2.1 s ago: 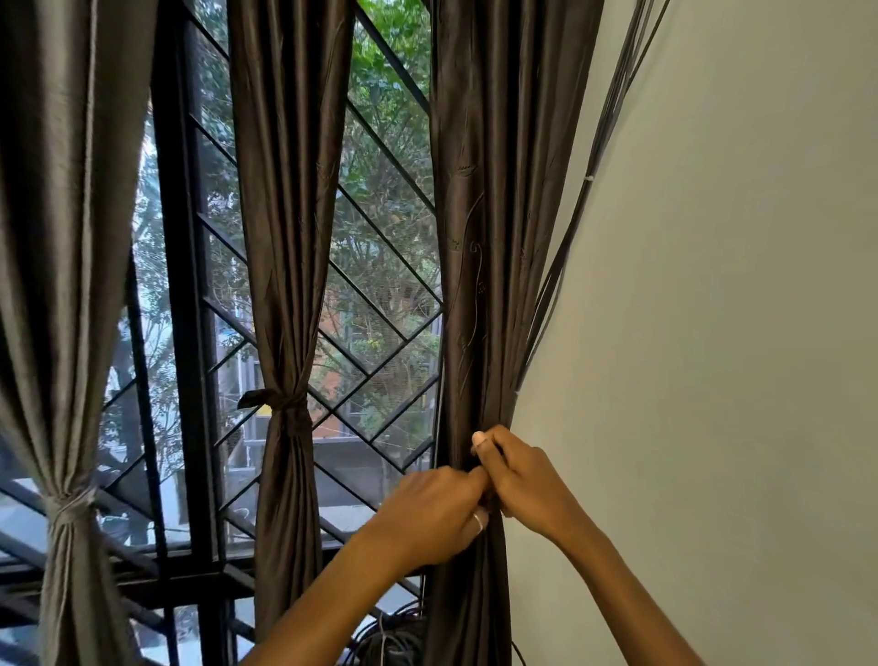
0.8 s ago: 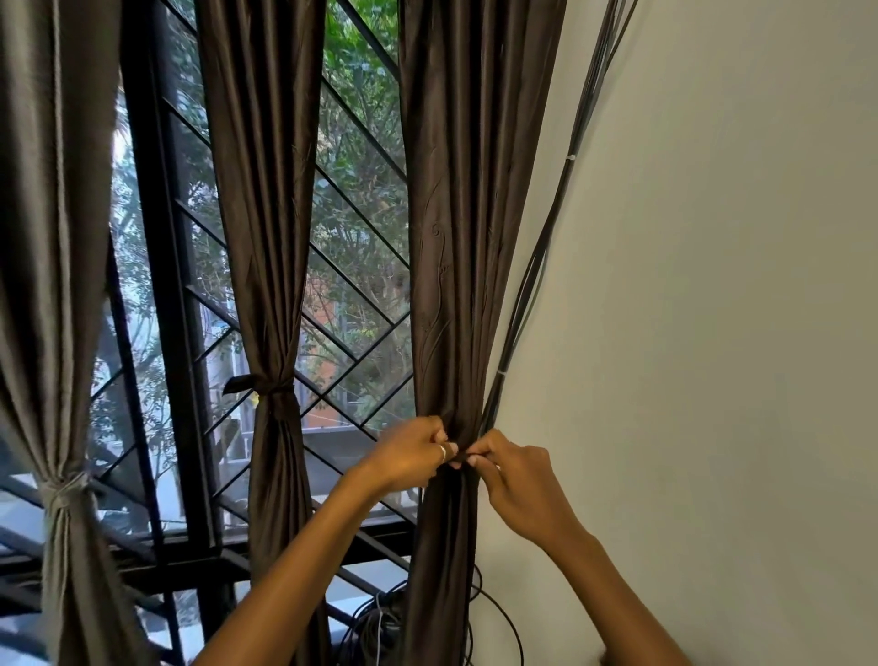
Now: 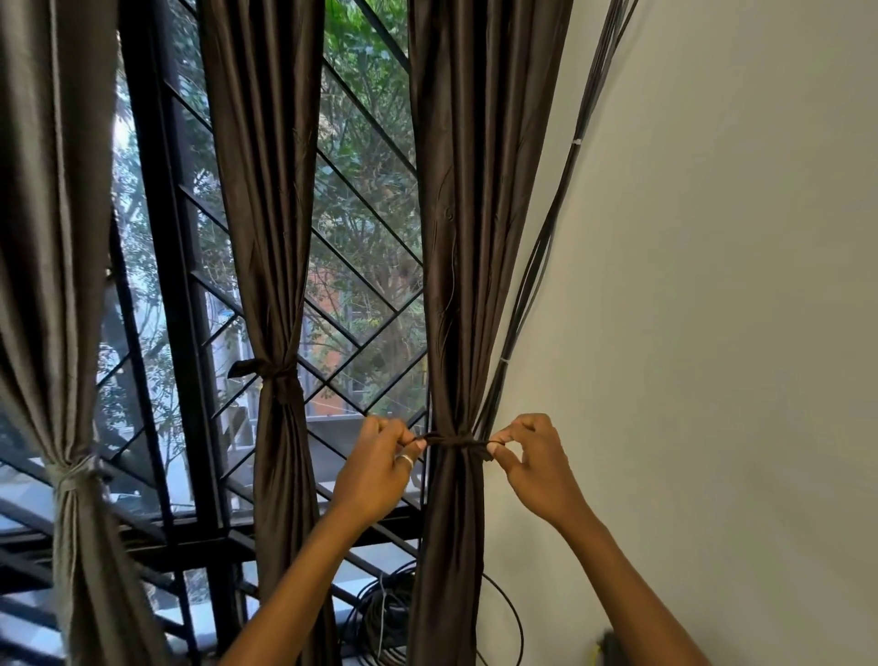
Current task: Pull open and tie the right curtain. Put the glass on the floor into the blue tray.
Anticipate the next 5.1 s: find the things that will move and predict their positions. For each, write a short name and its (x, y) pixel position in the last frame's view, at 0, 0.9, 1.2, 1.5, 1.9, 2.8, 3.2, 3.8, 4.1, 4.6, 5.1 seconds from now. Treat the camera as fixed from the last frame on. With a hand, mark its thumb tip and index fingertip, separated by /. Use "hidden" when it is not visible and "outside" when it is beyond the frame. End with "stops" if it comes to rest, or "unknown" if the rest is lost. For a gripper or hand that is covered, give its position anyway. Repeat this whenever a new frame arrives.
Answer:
dark brown curtain: (464, 316) outside stops
brown curtain tie-back: (456, 442) (441, 412) (441, 412) (441, 412) hidden hidden hidden hidden hidden hidden hidden
left hand: (421, 440)/(410, 454) outside outside outside outside outside outside outside outside outside outside
right hand: (490, 447)/(490, 446) (462, 642)/(462, 651) outside outside outside outside outside outside outside outside outside

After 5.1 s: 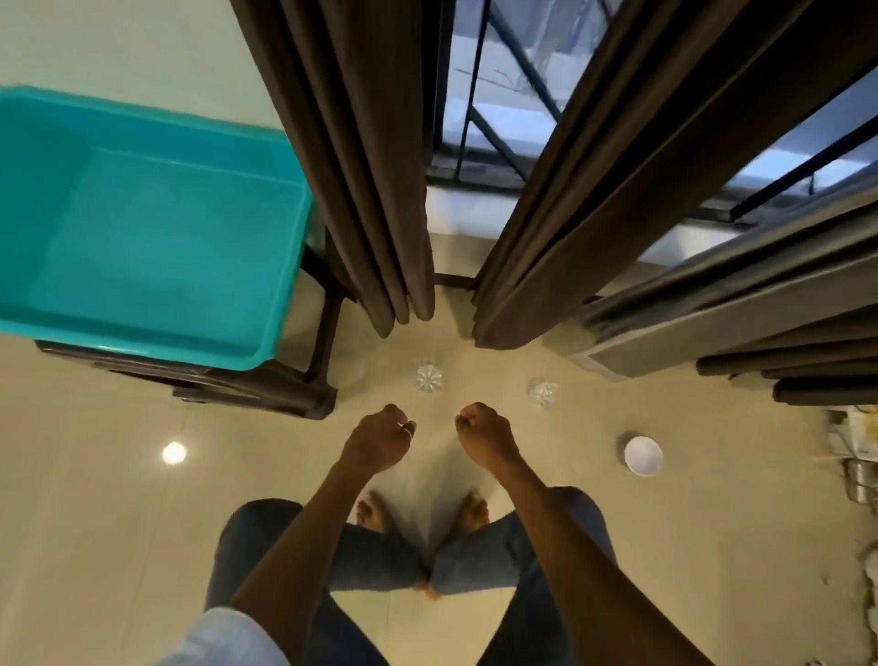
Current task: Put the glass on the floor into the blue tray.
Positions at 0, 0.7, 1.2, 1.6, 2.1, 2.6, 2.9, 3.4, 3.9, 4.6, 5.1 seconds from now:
clear cut-pattern glass: (429, 376) (427, 373) (427, 377) (437, 376) (444, 432) (356, 461) (166, 467) outside outside outside (2, 161)
left hand: (410, 424)/(402, 423) (421, 384)/(417, 375) (415, 380)/(409, 378) (418, 382)/(412, 371) (413, 440)/(401, 433) (286, 493)/(281, 481) (4, 499)/(20, 502) outside outside outside outside
right hand: (461, 420)/(462, 418) (430, 382)/(435, 376) (436, 375)/(439, 368) (457, 381)/(454, 364) (489, 447)/(495, 418) (386, 492)/(404, 438) (120, 524)/(136, 477) outside outside outside outside

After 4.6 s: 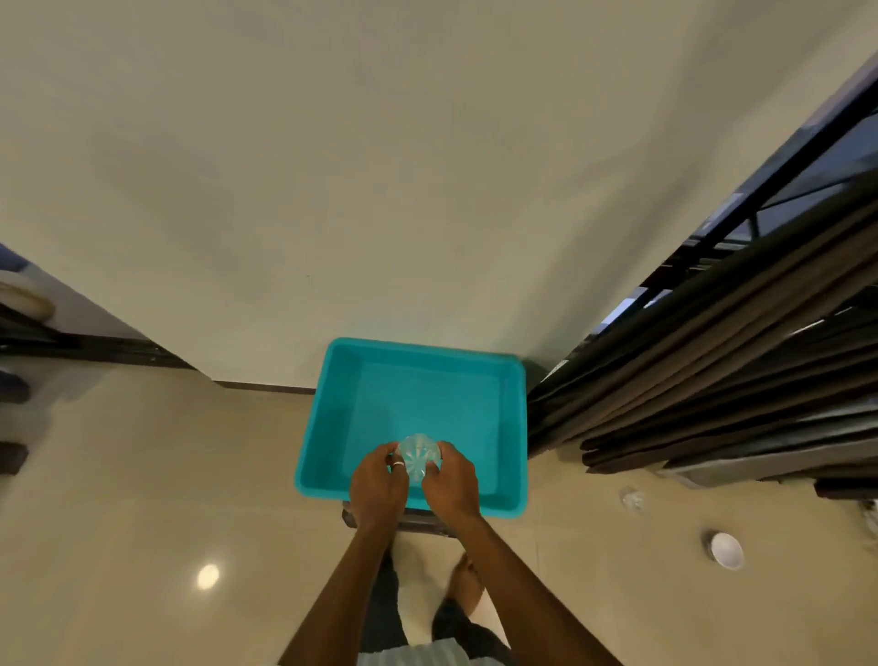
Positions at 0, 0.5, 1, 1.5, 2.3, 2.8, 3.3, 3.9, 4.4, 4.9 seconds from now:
clear cut-pattern glass: (417, 457) (373, 397) (368, 377) stops
left hand: (395, 453)/(395, 449) (351, 397)/(363, 386) (351, 375)/(360, 367) (352, 385)/(349, 385) (459, 486)/(443, 472) (510, 547)/(497, 528) (566, 639)/(551, 622) outside outside/(795, 652) (845, 589)/(845, 591)
right hand: (429, 461)/(431, 450) (377, 408)/(376, 398) (366, 383)/(366, 376) (382, 401)/(394, 383) (486, 484)/(488, 482) (535, 544)/(535, 541) (597, 663)/(596, 655) outside outside outside/(870, 626)

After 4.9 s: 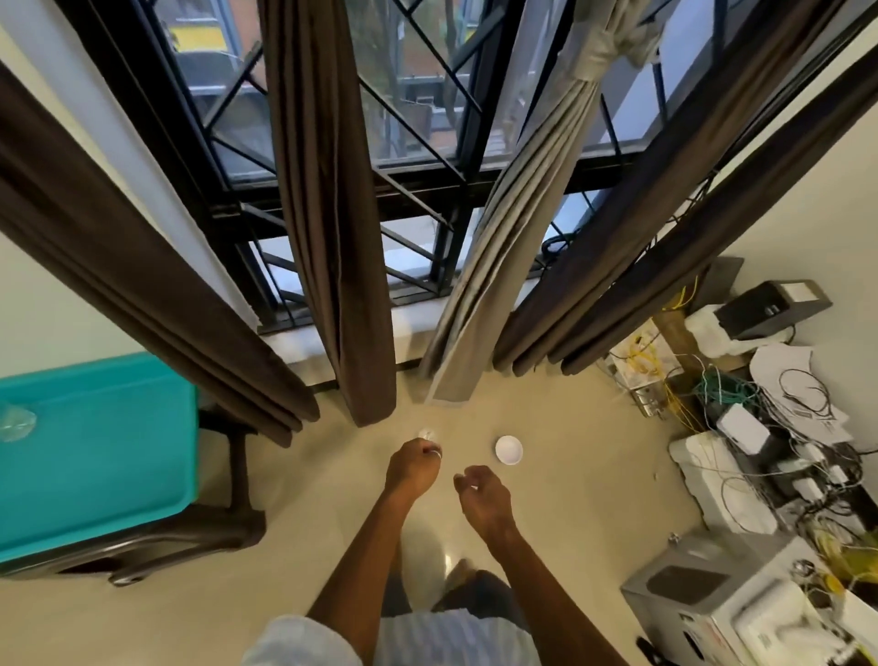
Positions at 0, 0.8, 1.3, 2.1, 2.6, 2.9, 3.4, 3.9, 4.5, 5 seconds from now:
clear cut-pattern glass: (427, 435) (427, 435) (427, 435) (428, 433) (446, 410) (462, 399) (473, 407) (418, 422) (258, 479) (216, 456)
left hand: (433, 453)/(442, 454) (464, 436)/(466, 439) (429, 434)/(436, 432) (427, 435)/(425, 432) (443, 413)/(439, 403) (462, 398)/(455, 389) (482, 416)/(469, 403) (412, 440)/(407, 420) (229, 505)/(234, 478) (187, 475)/(198, 454)
right hand: (456, 477)/(462, 475) (491, 430)/(486, 427) (458, 430)/(455, 428) (433, 432)/(430, 434) (453, 410)/(452, 405) (468, 402)/(470, 393) (489, 406)/(487, 394) (434, 420)/(429, 409) (262, 491)/(260, 470) (224, 459)/(210, 447)

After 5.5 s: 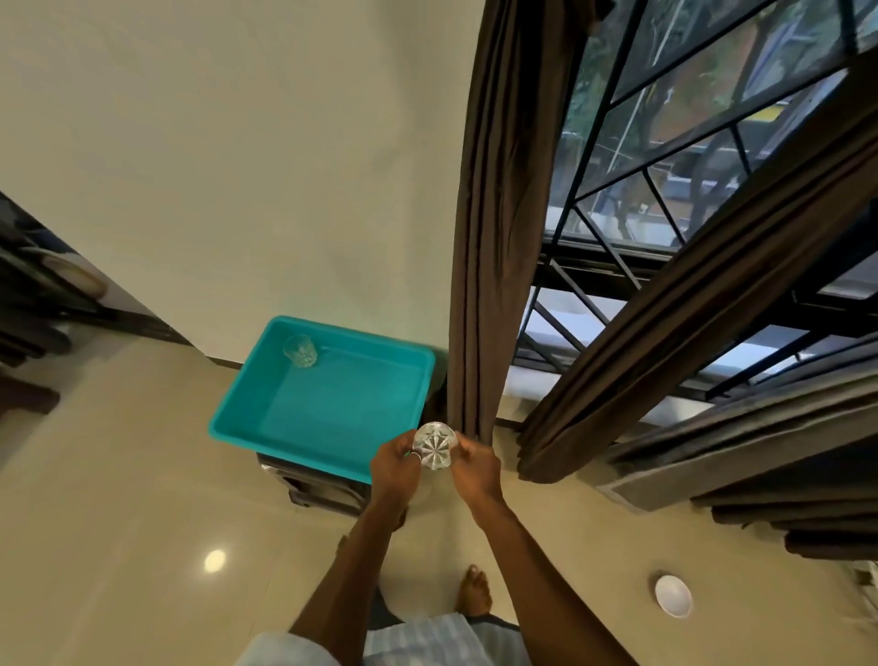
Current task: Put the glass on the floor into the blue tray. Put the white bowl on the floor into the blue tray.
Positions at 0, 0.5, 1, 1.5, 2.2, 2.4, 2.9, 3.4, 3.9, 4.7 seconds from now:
clear cut-pattern glass: (434, 445) (379, 407) (342, 387) (347, 367) stops
left hand: (422, 455)/(434, 441) (348, 403)/(363, 397) (312, 377)/(329, 365) (331, 360)/(340, 351) (336, 363)/(336, 356) (330, 366)/(325, 364) (360, 404)/(357, 406) (423, 476)/(417, 469) (435, 511)/(431, 503) (543, 603)/(532, 585)
right hand: (454, 445)/(450, 434) (381, 402)/(376, 408) (340, 392)/(347, 387) (340, 367)/(345, 361) (348, 370)/(365, 359) (356, 372)/(370, 360) (378, 399)/(388, 392) (445, 477)/(450, 469) (448, 526)/(452, 521) (564, 655)/(554, 647)

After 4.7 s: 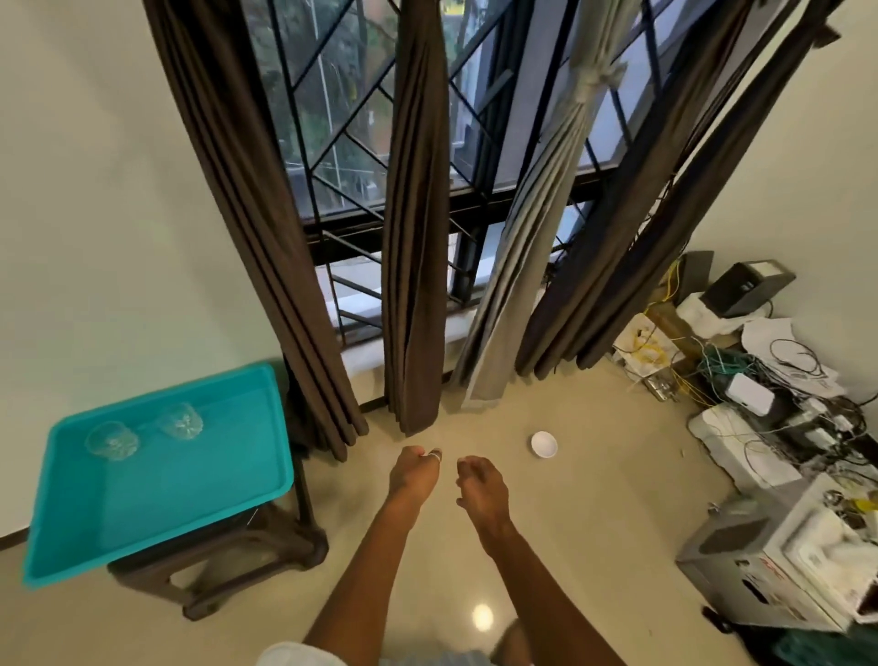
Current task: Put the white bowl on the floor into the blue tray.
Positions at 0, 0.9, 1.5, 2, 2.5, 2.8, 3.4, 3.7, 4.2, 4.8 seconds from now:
small white bowl: (543, 445) (543, 445) (543, 445) (543, 445) (543, 445) (543, 445) (543, 444) (536, 448) (562, 427) (642, 385)
left hand: (436, 450)/(427, 452) (588, 410)/(569, 411) (606, 378)/(590, 390) (646, 377)/(636, 385) (638, 394)/(623, 400) (601, 404)/(589, 409) (548, 440)/(535, 441) (544, 447)/(534, 446) (569, 427)/(557, 419) (663, 376)/(644, 371)
right hand: (460, 464)/(453, 465) (620, 416)/(613, 418) (638, 380)/(636, 379) (689, 368)/(686, 363) (664, 372)/(655, 380) (622, 392)/(616, 398) (564, 435)/(561, 437) (553, 441)/(551, 440) (584, 417)/(584, 416) (678, 373)/(673, 370)

